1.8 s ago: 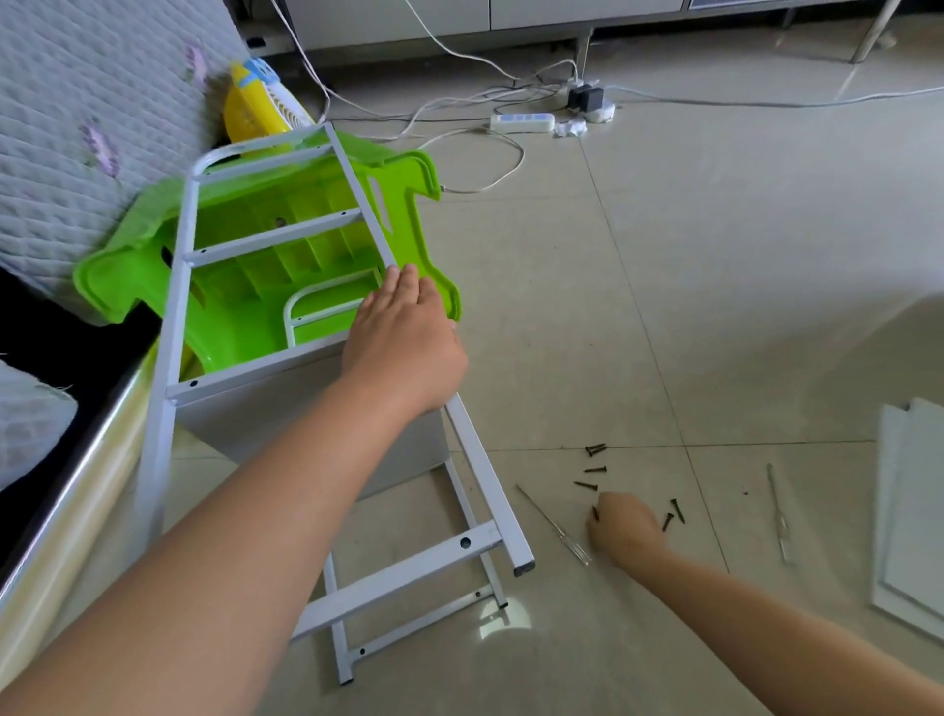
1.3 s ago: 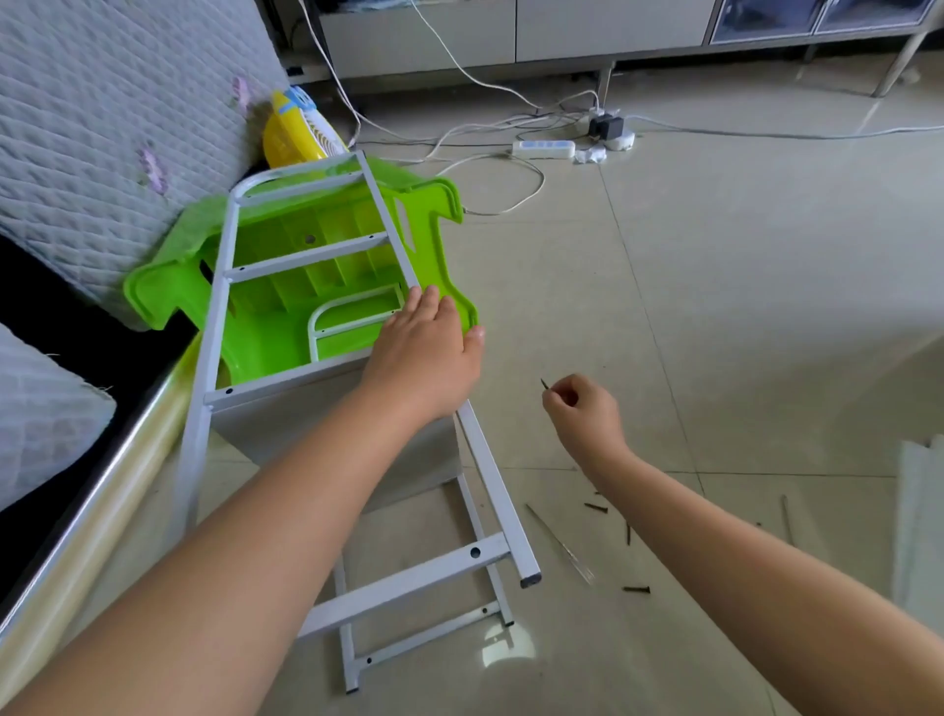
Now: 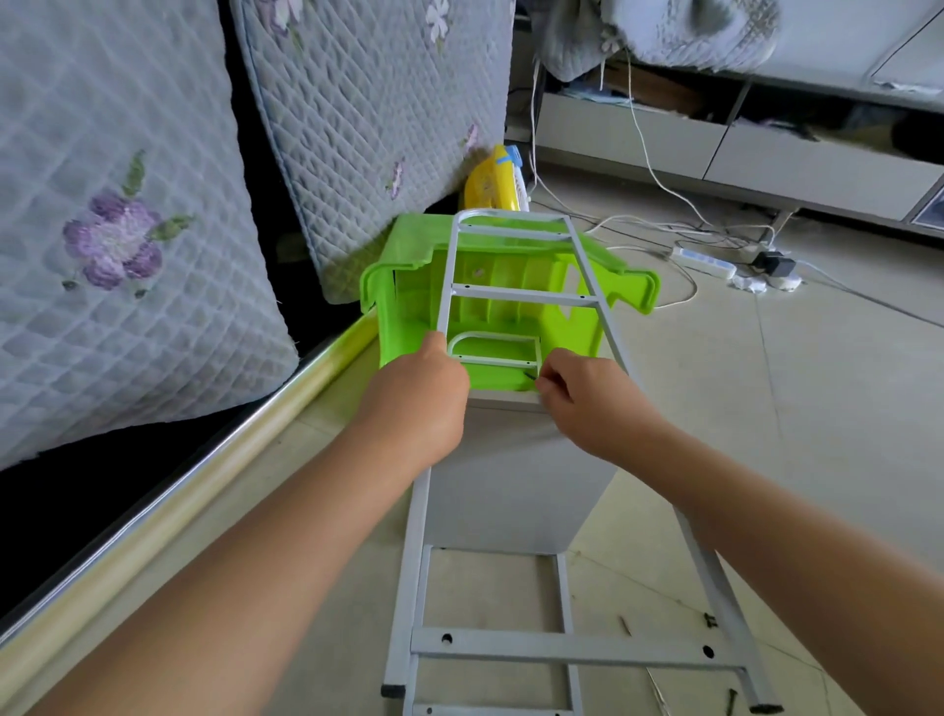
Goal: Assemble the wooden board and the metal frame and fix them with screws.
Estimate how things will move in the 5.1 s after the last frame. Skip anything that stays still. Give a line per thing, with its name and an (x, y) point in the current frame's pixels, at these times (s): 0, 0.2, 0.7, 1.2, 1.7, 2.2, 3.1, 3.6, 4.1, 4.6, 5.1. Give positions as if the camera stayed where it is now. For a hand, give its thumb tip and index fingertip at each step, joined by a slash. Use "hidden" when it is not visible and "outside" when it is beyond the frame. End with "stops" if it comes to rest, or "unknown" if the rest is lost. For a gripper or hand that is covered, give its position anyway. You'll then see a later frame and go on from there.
white metal rack frame with attached shelf: (524, 435) (522, 438) (526, 431) (528, 433) (526, 434) (526, 433) (528, 465) (525, 461) (533, 441) (528, 434) (530, 434)
black screw: (534, 375) (535, 375) (492, 364) (467, 393) (465, 392) (468, 393) (456, 387) (456, 387) (460, 386) stops
clear-handled screwdriver: (646, 669) (646, 669) (646, 669) (646, 669) (646, 669) (646, 669) (646, 669) (691, 539) (637, 302) (558, 300) (503, 325)
left hand: (432, 388)/(430, 393) (461, 391)/(426, 402) (451, 400)/(451, 370) (450, 403)/(441, 362) (447, 401)/(441, 368) (445, 410)/(433, 392) (629, 435)/(596, 384) (616, 428)/(587, 370) (519, 365)/(500, 339) (457, 380)/(466, 373) (438, 390)/(452, 354)
right hand: (537, 366)/(540, 375) (541, 367)/(542, 374) (506, 363)/(510, 369) (469, 363)/(468, 373) (461, 363)/(458, 375) (466, 383)/(441, 374) (674, 649)/(672, 652) (695, 566)/(692, 570) (635, 297)/(664, 303) (554, 284)/(566, 284) (508, 269)/(524, 294)

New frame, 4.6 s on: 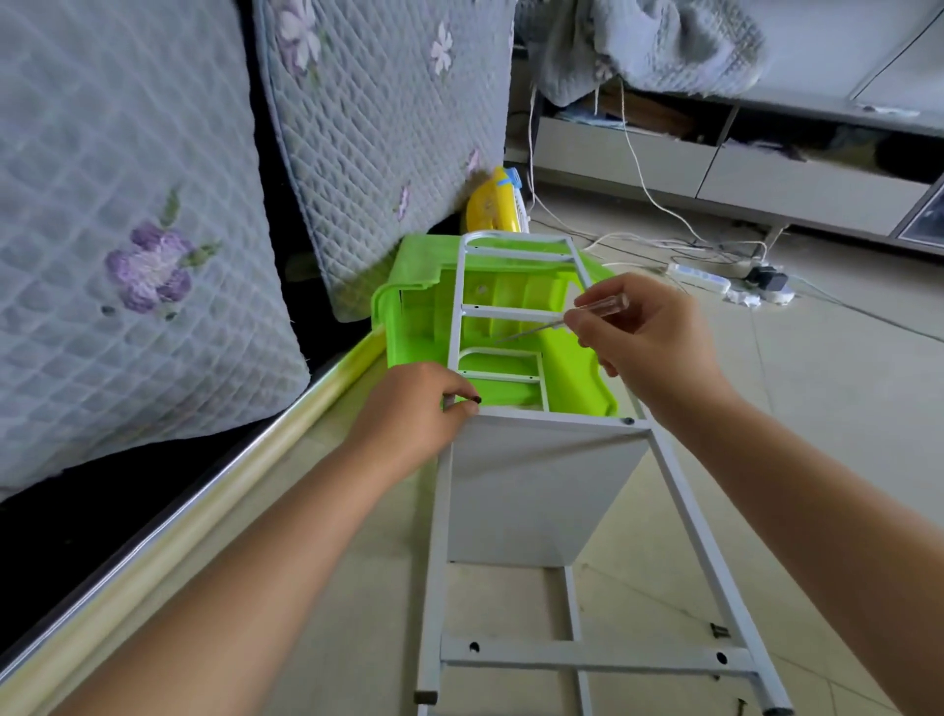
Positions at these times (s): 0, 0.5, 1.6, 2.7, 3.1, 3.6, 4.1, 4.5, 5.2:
clear-handled screwdriver: (566, 320) (498, 343) (488, 333) (484, 336) (489, 333) (493, 323) (504, 337) (500, 335) (495, 334)
left hand: (470, 395)/(477, 389) (452, 406)/(463, 370) (454, 405)/(465, 368) (451, 399)/(458, 357) stops
right hand: (562, 306)/(575, 306) (520, 292)/(537, 315) (477, 306)/(508, 316) (469, 277)/(479, 284) (468, 269)/(532, 280) (506, 279)/(500, 289) (520, 286)/(507, 292) (513, 287)/(502, 293) (489, 285)/(505, 303)

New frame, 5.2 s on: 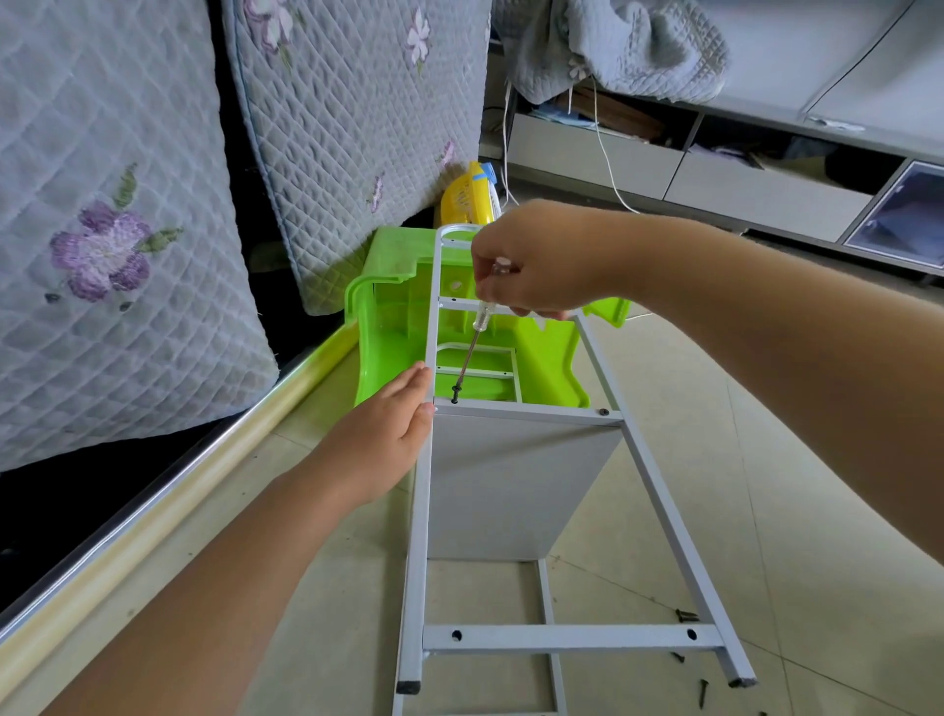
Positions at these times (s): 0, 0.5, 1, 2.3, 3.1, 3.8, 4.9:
clear-handled screwdriver: (479, 328) (482, 323) (488, 327) (472, 334) (476, 347) (463, 353) (478, 344)
right hand: (470, 278)/(486, 297) (471, 252)/(506, 282) (485, 260)/(492, 275) (448, 263)/(514, 284) (466, 297)/(486, 300) (427, 290)/(478, 297) (458, 287)/(491, 299)

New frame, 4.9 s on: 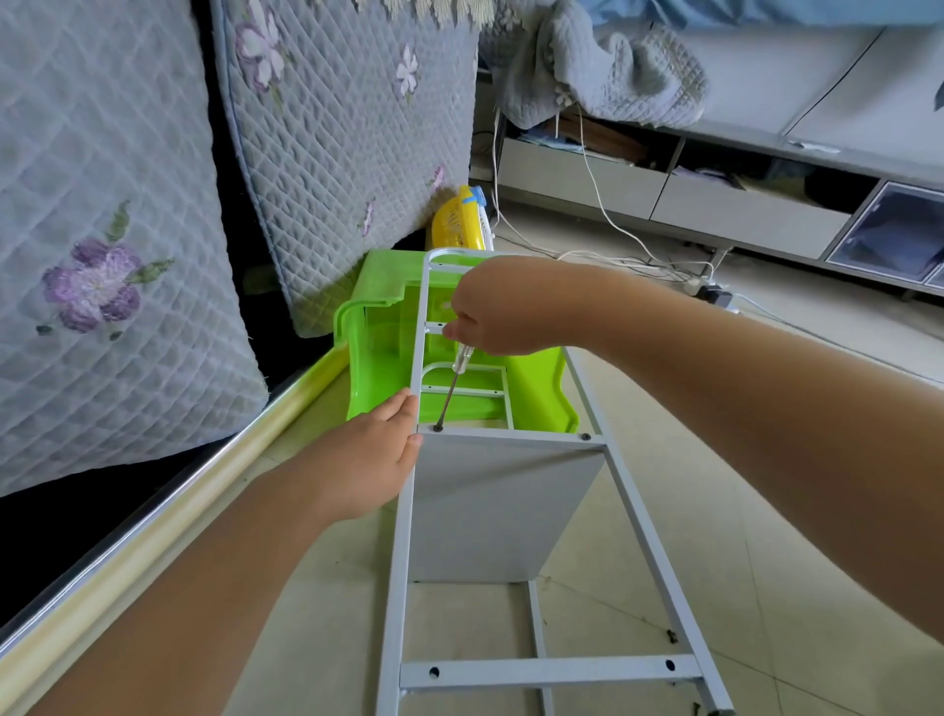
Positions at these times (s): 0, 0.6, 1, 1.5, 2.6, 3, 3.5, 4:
clear-handled screwdriver: (459, 371) (440, 374) (438, 379) (456, 368) (450, 372) (457, 391) (479, 395) (448, 391)
left hand: (419, 425)/(421, 380) (420, 425)/(422, 382) (419, 427)/(420, 381) (417, 426)/(419, 382) (418, 429)/(420, 385) (415, 436)/(407, 433) (414, 441)/(410, 418) (416, 436)/(409, 409)
right hand: (438, 316)/(472, 327) (428, 333)/(458, 332) (426, 320)/(450, 337) (449, 323)/(477, 327) (443, 322)/(480, 339) (457, 341)/(477, 354) (491, 362)/(505, 366) (448, 342)/(492, 349)

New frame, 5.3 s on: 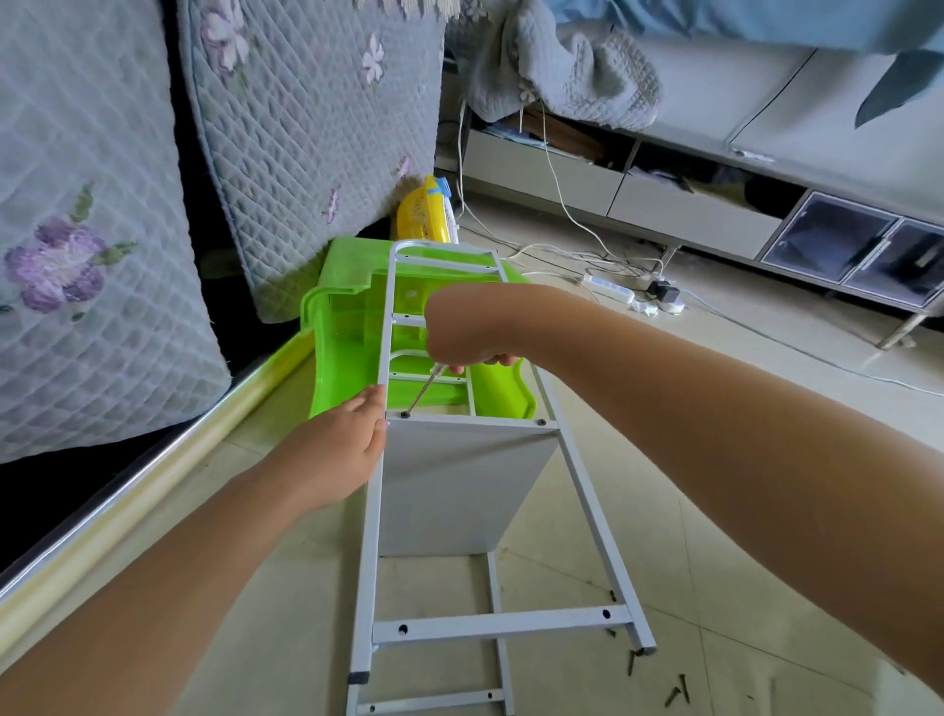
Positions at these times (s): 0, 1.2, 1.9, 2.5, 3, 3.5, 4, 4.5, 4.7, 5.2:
white metal rack frame with attached shelf: (463, 447) (462, 462) (371, 486) (305, 487) (364, 479) (402, 486) (394, 476) (382, 444) stops
clear-handled screwdriver: (432, 376) (581, 658) stops
white wooden board: hidden (925, 712) (925, 712) (925, 712) (925, 712) (925, 712) (925, 712) (925, 712) (925, 712) outside
left hand: (384, 413)/(386, 370) (547, 428)/(537, 418) (430, 489)/(397, 484) (230, 576)/(237, 555) (239, 508)/(273, 533) (408, 525)/(405, 495) (528, 473)/(499, 461) (752, 629)/(738, 614) outside/(757, 711) outside
right hand: (448, 337)/(468, 363) (605, 671)/(599, 661) (534, 490)/(512, 418) (435, 444)/(445, 423) (476, 484)/(490, 469) (545, 505)/(546, 498) (592, 528)/(574, 481) outside/(849, 693) outside outside

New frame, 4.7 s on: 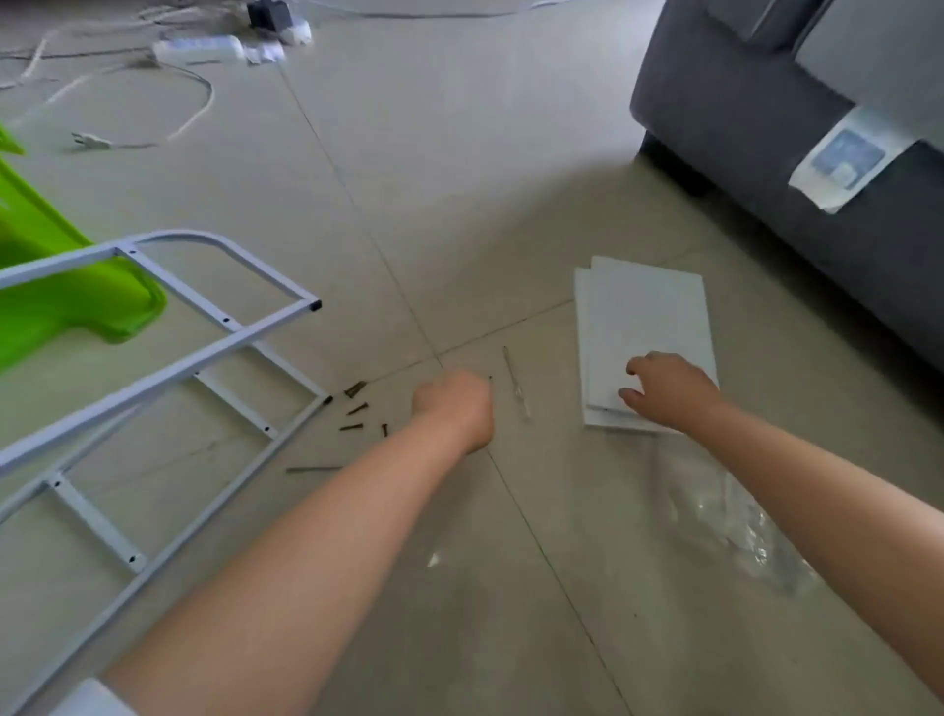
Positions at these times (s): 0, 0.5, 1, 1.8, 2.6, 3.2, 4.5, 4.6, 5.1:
white metal rack frame with attached shelf: (111, 413) (111, 413) (111, 413) (111, 413) outside outside outside outside outside
white wooden board: (649, 332) (647, 341) (646, 315) (400, 328) (167, 448) outside outside outside outside
left hand: (471, 400)/(470, 394) (535, 462)/(526, 452) (556, 413)/(532, 352) (319, 322)/(309, 311) outside outside outside outside outside
right hand: (621, 386)/(629, 368) (668, 391)/(704, 393) (688, 327)/(690, 343) (469, 297)/(484, 283) (187, 347)/(231, 343) outside outside (50, 534)/(30, 486) outside

